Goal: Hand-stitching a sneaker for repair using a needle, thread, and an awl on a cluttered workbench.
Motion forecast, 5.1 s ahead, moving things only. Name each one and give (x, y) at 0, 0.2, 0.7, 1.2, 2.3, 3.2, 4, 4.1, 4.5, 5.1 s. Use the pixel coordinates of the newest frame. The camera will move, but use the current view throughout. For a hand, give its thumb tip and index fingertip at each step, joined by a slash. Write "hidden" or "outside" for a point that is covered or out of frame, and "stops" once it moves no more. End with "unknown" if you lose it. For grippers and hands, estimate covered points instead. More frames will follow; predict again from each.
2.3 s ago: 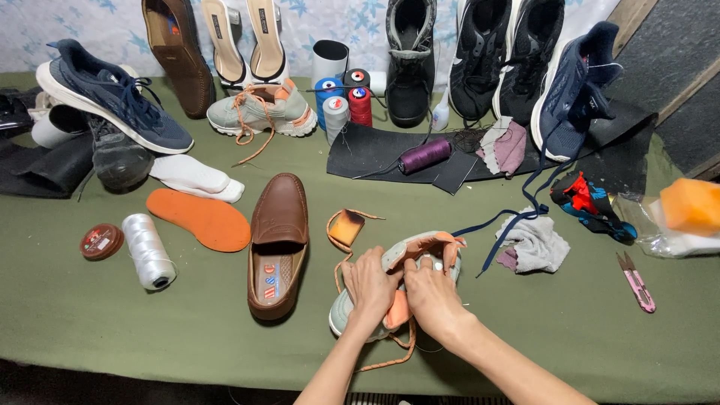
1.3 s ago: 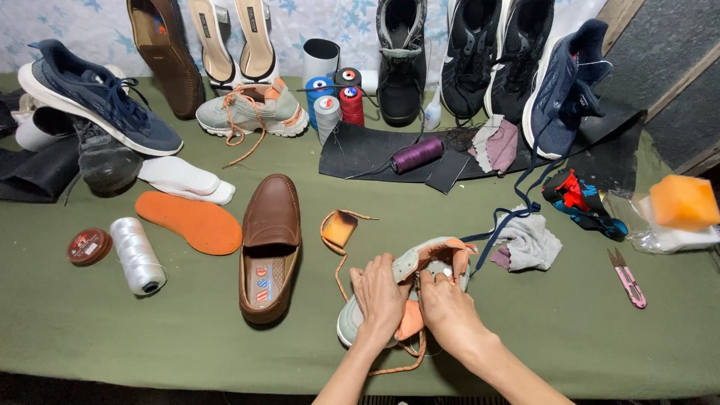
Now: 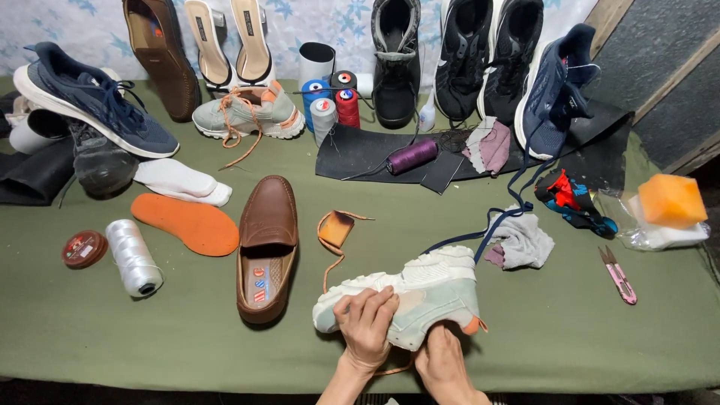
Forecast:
grey and orange sneaker: (403, 297) (405, 308) (404, 311) (398, 305) (390, 295) (377, 296) (371, 295) stops
left hand: (389, 302)/(394, 300) (398, 313)/(403, 310) (393, 320)/(400, 314) (383, 336)/(390, 320) (370, 335)/(378, 318) (356, 319)/(358, 298) (354, 300)/(355, 284) (353, 296)/(352, 284) (352, 296)/(349, 286) (352, 295)/(348, 289)
right hand: (423, 340)/(422, 324) (424, 354)/(419, 341) (426, 359)/(427, 346) (422, 346)/(411, 327) (416, 335)/(414, 335) (407, 335)/(409, 334) (397, 340)/(386, 329) (391, 340)/(386, 328) (382, 335)/(385, 335) (375, 331)/(384, 347)

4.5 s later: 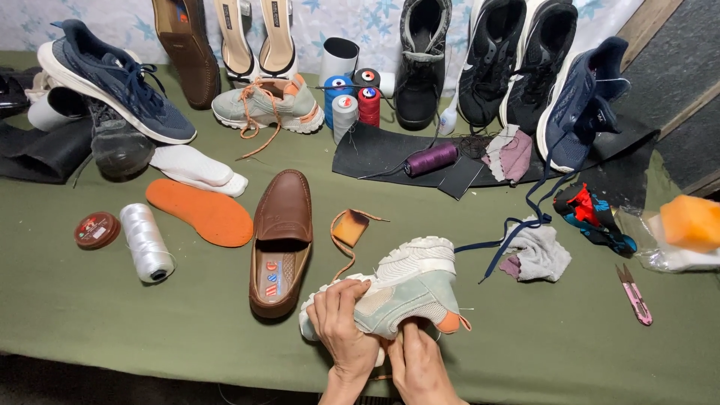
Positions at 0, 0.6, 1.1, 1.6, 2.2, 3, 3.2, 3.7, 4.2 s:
grey and orange sneaker: (387, 295) (389, 294) (396, 292) (403, 289) (395, 278) (384, 289) (392, 306) (392, 325) (392, 323)
wooden-handled awl: hidden (401, 333) (404, 328) (411, 325) (416, 322) (469, 322) (484, 324) (424, 309) (421, 304)
left hand: (370, 297)/(367, 286) (369, 296)/(366, 289) (377, 292)/(371, 285) (384, 292)/(381, 282) (369, 278)/(378, 263) (365, 271)/(370, 265) (375, 284)/(382, 278) (395, 297)/(392, 299) (389, 299)/(388, 297)
right hand: (393, 338)/(397, 338) (388, 334)/(396, 351) (398, 331)/(400, 336) (406, 332)/(415, 326) (414, 338)/(419, 312) (451, 326)/(450, 316) (459, 322)/(470, 321) (431, 323)/(430, 302) (427, 323)/(427, 295)

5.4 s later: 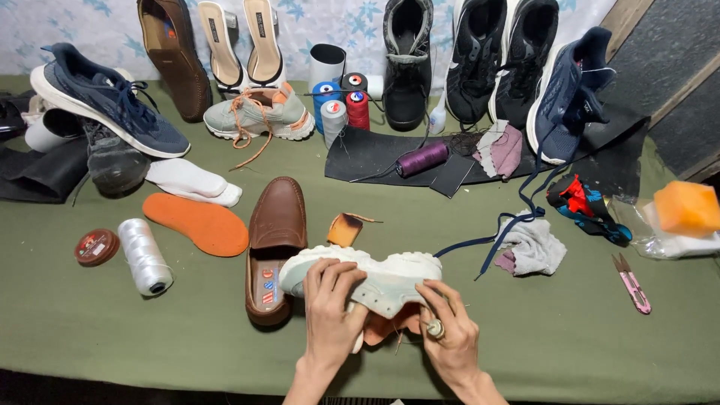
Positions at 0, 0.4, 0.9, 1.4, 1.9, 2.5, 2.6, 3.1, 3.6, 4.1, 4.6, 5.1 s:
grey and orange sneaker: (369, 288) (365, 296) (367, 299) (373, 300) (374, 301) (374, 300) (374, 300) (375, 300) (370, 267) (369, 261) stops
wooden-handled awl: (435, 328) (432, 347) (427, 361) (422, 374) (420, 376) (420, 375) (420, 375) (420, 374) (446, 290) (443, 255) stops
length of white thread: hidden hidden hidden hidden hidden hidden hidden hidden (409, 318) (411, 315) (391, 315) (394, 317)
left hand: (356, 299)/(361, 277) (366, 370)/(375, 373) (379, 330)/(369, 308) (377, 307)/(371, 288) (377, 309)/(376, 291) (383, 297)/(385, 281) (386, 299)/(388, 284) (390, 309)/(395, 296) (391, 297)/(400, 308) (392, 289)/(400, 303) (356, 314)/(371, 326) (343, 302)/(357, 301)
right hand: (426, 310)/(419, 288) (423, 329)/(419, 311) (416, 341)/(415, 322) (419, 350)/(412, 332) (417, 351)/(411, 334) (415, 352)/(409, 333) (415, 353)/(409, 333) (413, 352)/(410, 333) (438, 296)/(425, 275) (436, 263)/(422, 252) (434, 263)/(424, 254) (425, 251)/(425, 239)

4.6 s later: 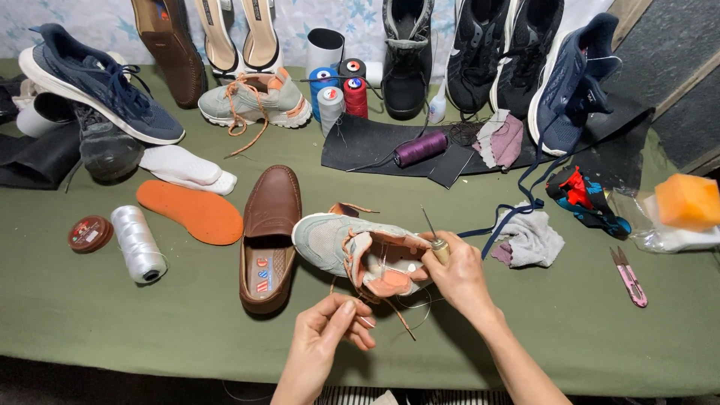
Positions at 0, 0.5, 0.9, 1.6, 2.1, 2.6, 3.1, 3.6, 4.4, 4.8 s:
grey and orange sneaker: (366, 254) (368, 251) (372, 245) (372, 245) (372, 245) (372, 245) (372, 245) (385, 272) (353, 283) (353, 283)
wooden-handled awl: (440, 247) (445, 246) (428, 291) (440, 272) (536, 158) (498, 164) (505, 180) (483, 240) (462, 279) (488, 299)
length of white thread: (388, 306) (391, 308) (387, 297) (373, 271) (409, 169) (407, 171) (397, 194) stops
left hand: (353, 304)/(367, 316) (339, 293)/(354, 292) (358, 287)/(367, 278) (309, 264)/(294, 238) (280, 166)/(274, 154) (298, 155)/(297, 142) (398, 214)/(367, 189) (377, 255)/(376, 247) (342, 183)/(350, 179) (338, 191)/(344, 188)
right hand: (432, 255)/(422, 245) (423, 243)/(424, 230) (398, 284)/(386, 264) (411, 279)/(413, 280) (502, 165)/(508, 174) (475, 172)/(478, 168) (479, 190)/(476, 176) (464, 245)/(458, 234) (448, 278)/(444, 268) (468, 292)/(465, 284)

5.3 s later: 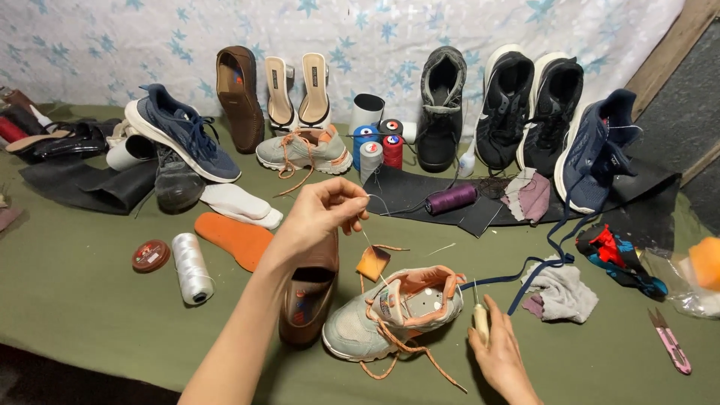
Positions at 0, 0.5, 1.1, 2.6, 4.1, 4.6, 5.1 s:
wooden-handled awl: (480, 318) (464, 319) stops
length of white thread: (374, 253) (418, 285) (354, 262) (612, 329) (529, 340) (424, 339) (417, 366)
brown leather loafer: (308, 283) (308, 283) (308, 283) (308, 283) (262, 166) (270, 178) (270, 178)
left hand: (366, 200)/(366, 203) (411, 255)/(408, 262) (230, 233)/(230, 228) (299, 289)/(268, 274) (279, 173)/(272, 178) (438, 297)/(447, 267) (399, 285)/(408, 290)
right hand: (473, 329)/(486, 296) (433, 290)/(413, 279) (483, 297)/(474, 307) (648, 329)/(645, 342) (552, 317)/(541, 319) (447, 291)/(447, 301) (497, 300)/(491, 298)

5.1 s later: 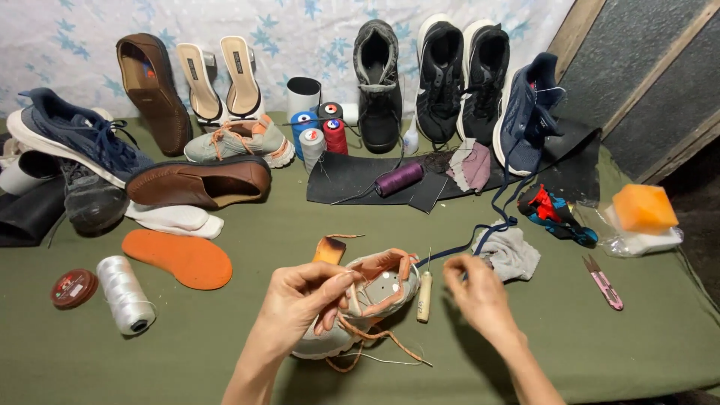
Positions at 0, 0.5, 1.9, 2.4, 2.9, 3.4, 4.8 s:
wooden-handled awl: (424, 292) (436, 293) (394, 310) (393, 317) (390, 324) (391, 324) (401, 326)
length of white thread: (377, 356) (379, 354) (353, 347) stops
left hand: (348, 278)/(359, 281) (347, 261)/(364, 264) (341, 277)/(346, 280) (345, 293)/(337, 251) (327, 289)/(351, 290) (332, 295)/(340, 290) (326, 292)/(327, 304)
right hand: (450, 272)/(445, 271) (434, 296)/(445, 281) (396, 318)/(380, 293) (395, 328)/(379, 302) (390, 330)/(373, 310) (393, 333)/(374, 311) (399, 333)/(385, 316)

